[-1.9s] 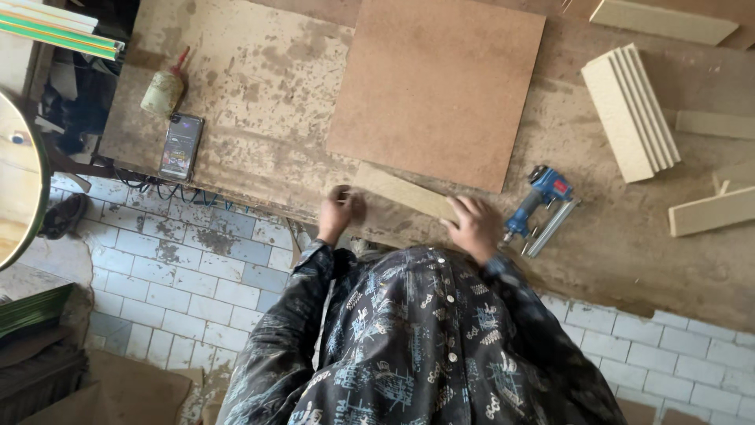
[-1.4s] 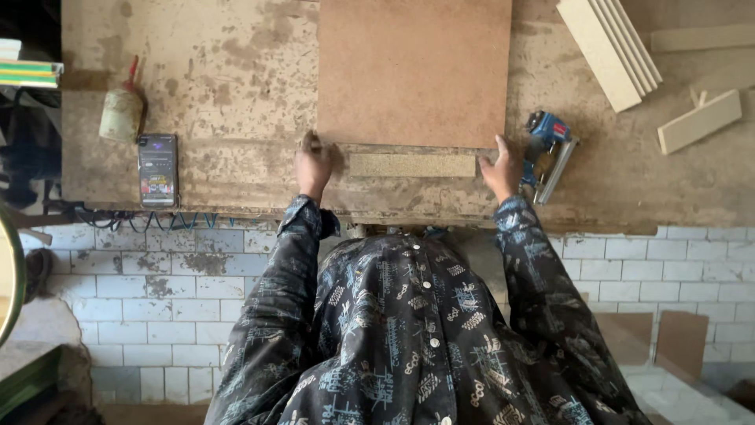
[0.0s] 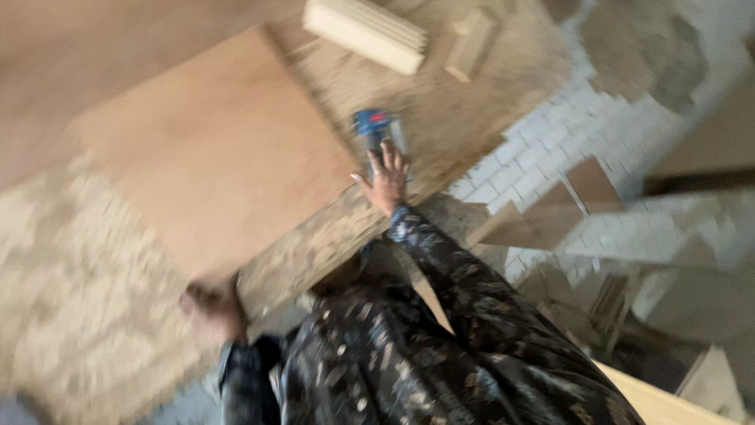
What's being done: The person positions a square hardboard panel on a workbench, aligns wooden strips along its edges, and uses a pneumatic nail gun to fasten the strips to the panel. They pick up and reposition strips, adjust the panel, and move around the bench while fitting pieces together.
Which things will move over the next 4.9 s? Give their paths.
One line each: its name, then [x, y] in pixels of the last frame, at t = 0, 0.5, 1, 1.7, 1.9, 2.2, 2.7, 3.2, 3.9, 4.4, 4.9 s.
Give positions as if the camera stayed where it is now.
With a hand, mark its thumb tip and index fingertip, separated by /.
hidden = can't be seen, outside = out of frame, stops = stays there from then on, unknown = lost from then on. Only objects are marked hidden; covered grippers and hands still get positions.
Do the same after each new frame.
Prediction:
square brown hardboard panel: [218, 153] [218, 153] [218, 153] [218, 153] [216, 147] [218, 141] [182, 201] [185, 163] [183, 181] [178, 183] [203, 207]
blue pneumatic nail gun: [380, 136] [382, 149] [300, 221] [336, 199] [353, 165] [382, 111] [393, 116] stops
pale wooden strip: [360, 38] [360, 38] [360, 38] [360, 38] [360, 38] [360, 38] [360, 38] [348, 47] [262, 264] stops
left hand: [238, 274]/[201, 285] [234, 275]/[193, 284] [235, 267]/[189, 274] [234, 269]/[188, 276] [209, 261]/[185, 271] [184, 241]/[201, 260] [284, 272]/[299, 274] [252, 221]/[256, 221] [140, 278]/[121, 288] [155, 290]/[146, 289] [242, 319]/[186, 316]
right hand: [347, 168]/[366, 137] [362, 166]/[378, 154] [305, 244]/[315, 230] [335, 217]/[344, 209] [353, 181]/[358, 164] [363, 151]/[371, 116] [351, 95]/[351, 69] [387, 61]/[384, 50] [304, 238]/[288, 212] [296, 180]/[291, 154] [328, 222]/[321, 190]

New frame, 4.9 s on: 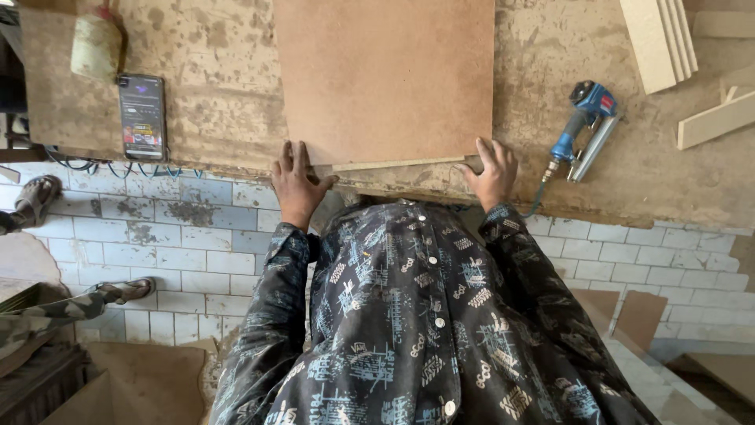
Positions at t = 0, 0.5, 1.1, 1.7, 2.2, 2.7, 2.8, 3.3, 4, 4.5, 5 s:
square brown hardboard panel: [387, 65] [387, 63] [389, 52] [389, 52] [389, 52] [389, 52] [389, 43] [378, 65] outside [430, 8] [430, 8]
blue pneumatic nail gun: [587, 125] [587, 125] [592, 118] [432, 151] [441, 154] [507, 128] [535, 117] [583, 123] stops
pale wooden strip: [648, 31] [648, 31] [648, 31] [648, 31] [648, 31] [648, 31] [648, 31] [648, 31] [644, 11] [473, 108] [435, 141]
left hand: [333, 177]/[300, 139] [332, 164]/[306, 143] [351, 168]/[322, 134] [368, 158]/[359, 139] [368, 159]/[359, 141] [343, 140]/[318, 121] [321, 119]/[291, 105] [317, 145]/[324, 161] [441, 103]/[440, 111] [353, 146]/[351, 143] [385, 156]/[368, 143]
right hand: [455, 163]/[478, 134] [455, 153]/[476, 133] [553, 129]/[602, 106] [433, 178]/[435, 170] [439, 177]/[438, 171] [500, 148]/[516, 125] [523, 139]/[546, 110] [476, 141]/[499, 103] [647, 71]/[687, 41] [527, 139]/[527, 133] [477, 149]/[500, 118]

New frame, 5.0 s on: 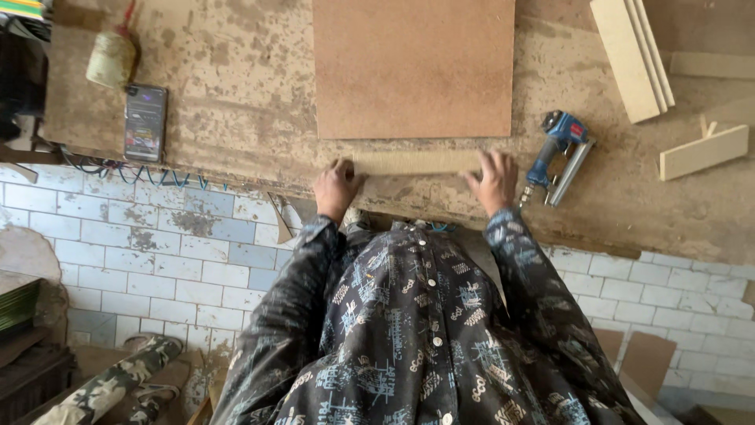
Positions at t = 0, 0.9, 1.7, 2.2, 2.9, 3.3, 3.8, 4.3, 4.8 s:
square brown hardboard panel: [413, 42] [411, 66] [415, 58] [414, 54] [414, 54] [414, 54] [420, 54] [414, 60] outside
blue pneumatic nail gun: [559, 151] [559, 151] [559, 151] [553, 149] [448, 156] [472, 152] [583, 150] stops
pale wooden strip: [415, 162] [416, 160] hidden hidden hidden hidden hidden hidden [495, 83]
left hand: [366, 173]/[351, 160] [359, 162]/[331, 142] [358, 156]/[330, 138] [356, 156]/[328, 138] [356, 157]/[332, 140] [355, 156]/[328, 138] [333, 125]/[324, 132] [333, 170]/[327, 159] [381, 71]/[370, 49]
right hand: [455, 170]/[476, 142] [476, 159]/[491, 140] [478, 150]/[503, 138] [523, 156]/[544, 156] [438, 167]/[452, 175] [462, 160]/[479, 159] [477, 168]/[502, 142] [466, 137]/[455, 142] [559, 54]/[545, 63]

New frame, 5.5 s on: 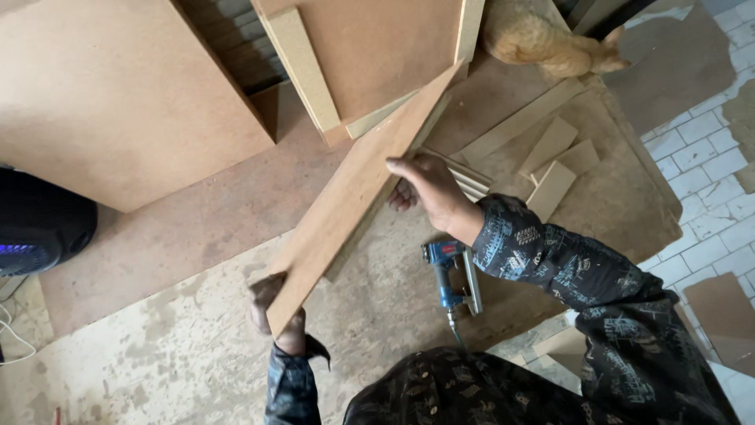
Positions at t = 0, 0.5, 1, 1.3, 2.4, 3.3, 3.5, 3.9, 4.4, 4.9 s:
square brown hardboard panel: [360, 195] [312, 122] [403, 42] [389, 31] [394, 17] [404, 7] stops
square brown hardboard panel: [118, 94] [118, 94] [118, 94] [118, 94] [118, 94] [118, 94] [118, 94] [126, 129] [140, 189] [226, 287]
pale wooden strip: hidden [329, 157] [417, 104] [416, 103] [413, 101] stops
pale wooden strip: hidden [434, 55] [508, 15] outside outside [487, 1] [487, 1] [487, 1] [487, 1] hidden
pale wooden strip: [383, 195] [332, 84] [383, 5] outside outside outside outside outside hidden hidden
pale wooden strip: [430, 186] [430, 186] [430, 186] [430, 186] [430, 186] [417, 187] [416, 190] [417, 190] [395, 222] [350, 340]
left hand: [291, 288]/[272, 282] [201, 198]/[194, 193] [305, 73]/[279, 70] [335, 90]/[281, 79] [349, 89]/[320, 73] [187, 127]/[125, 96] unknown
right hand: [394, 162]/[391, 174] [448, 189]/[468, 154] [446, 211]/[466, 175] [469, 147]/[500, 117] [455, 41]/[478, 18] [448, 209]/[450, 194] [446, 205]/[455, 204] [448, 206]/[456, 204] [446, 227]/[446, 221] [396, 320]/[395, 310]

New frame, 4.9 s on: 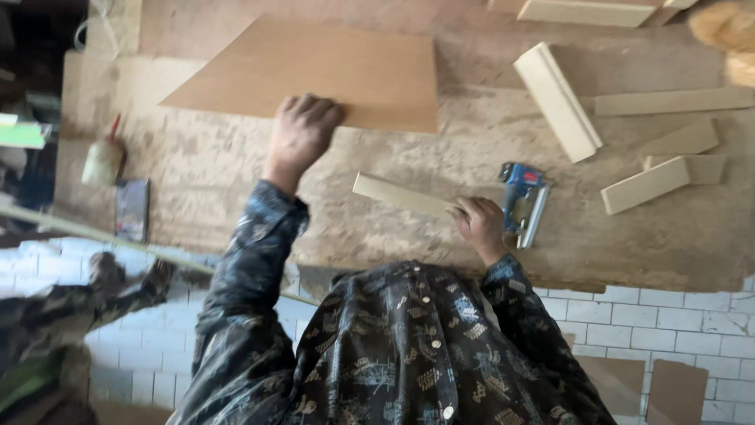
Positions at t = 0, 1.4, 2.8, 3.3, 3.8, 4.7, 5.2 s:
square brown hardboard panel: [330, 77] [370, 154] [368, 147] [368, 147] [368, 147] [369, 147] [331, 164]
blue pneumatic nail gun: [523, 201] [523, 201] [532, 198] [395, 213] [415, 214] [549, 201] [549, 201]
left hand: [330, 120]/[339, 112] [315, 237]/[293, 213] [363, 237]/[349, 222] [358, 237]/[348, 220] [357, 237]/[349, 221] [296, 184]/[282, 186] [337, 256]/[341, 259]
right hand: [453, 206]/[457, 197] [422, 246]/[443, 225] [518, 222]/[533, 209] [408, 226]/[400, 215] [426, 231]/[419, 214] [467, 233]/[492, 213] [502, 158]/[526, 136]

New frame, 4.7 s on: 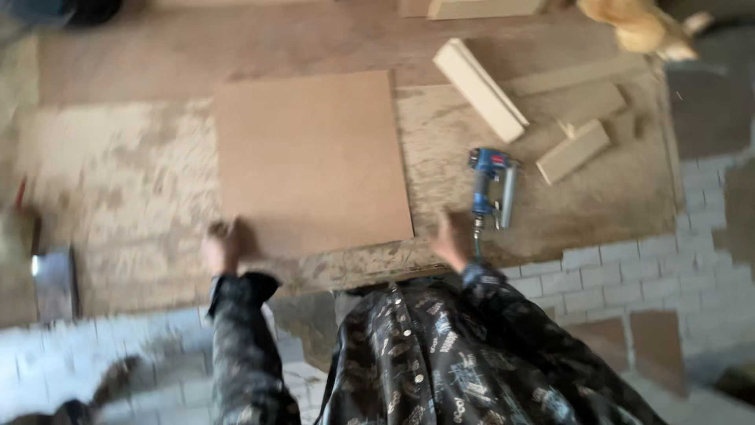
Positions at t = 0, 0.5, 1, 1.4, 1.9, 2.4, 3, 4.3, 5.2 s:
square brown hardboard panel: [313, 163] [276, 186] [312, 135] [315, 137] [315, 137] [312, 144] [319, 164] [308, 163] [308, 163]
blue pneumatic nail gun: [492, 184] [492, 184] [492, 184] [492, 184] [492, 184] [492, 184] [492, 184] [493, 174] [366, 233]
pale wooden strip: [478, 92] [478, 92] [478, 90] [390, 177] [330, 246] [334, 241] [334, 241] hidden hidden
left hand: [242, 214]/[229, 219] [301, 279]/[305, 281] [373, 213]/[376, 215] [301, 243]/[307, 240] [285, 264]/[281, 265] [247, 238]/[231, 227] [281, 262]/[241, 248] [328, 266]/[311, 236] [326, 263]/[314, 240]
right hand: [426, 229]/[445, 205] [441, 149]/[458, 125] [507, 129]/[513, 112] [442, 194]/[443, 191] [384, 253]/[388, 222] [392, 217]/[402, 187] [391, 237]/[401, 217] [470, 196]/[498, 168] [355, 251]/[368, 250]

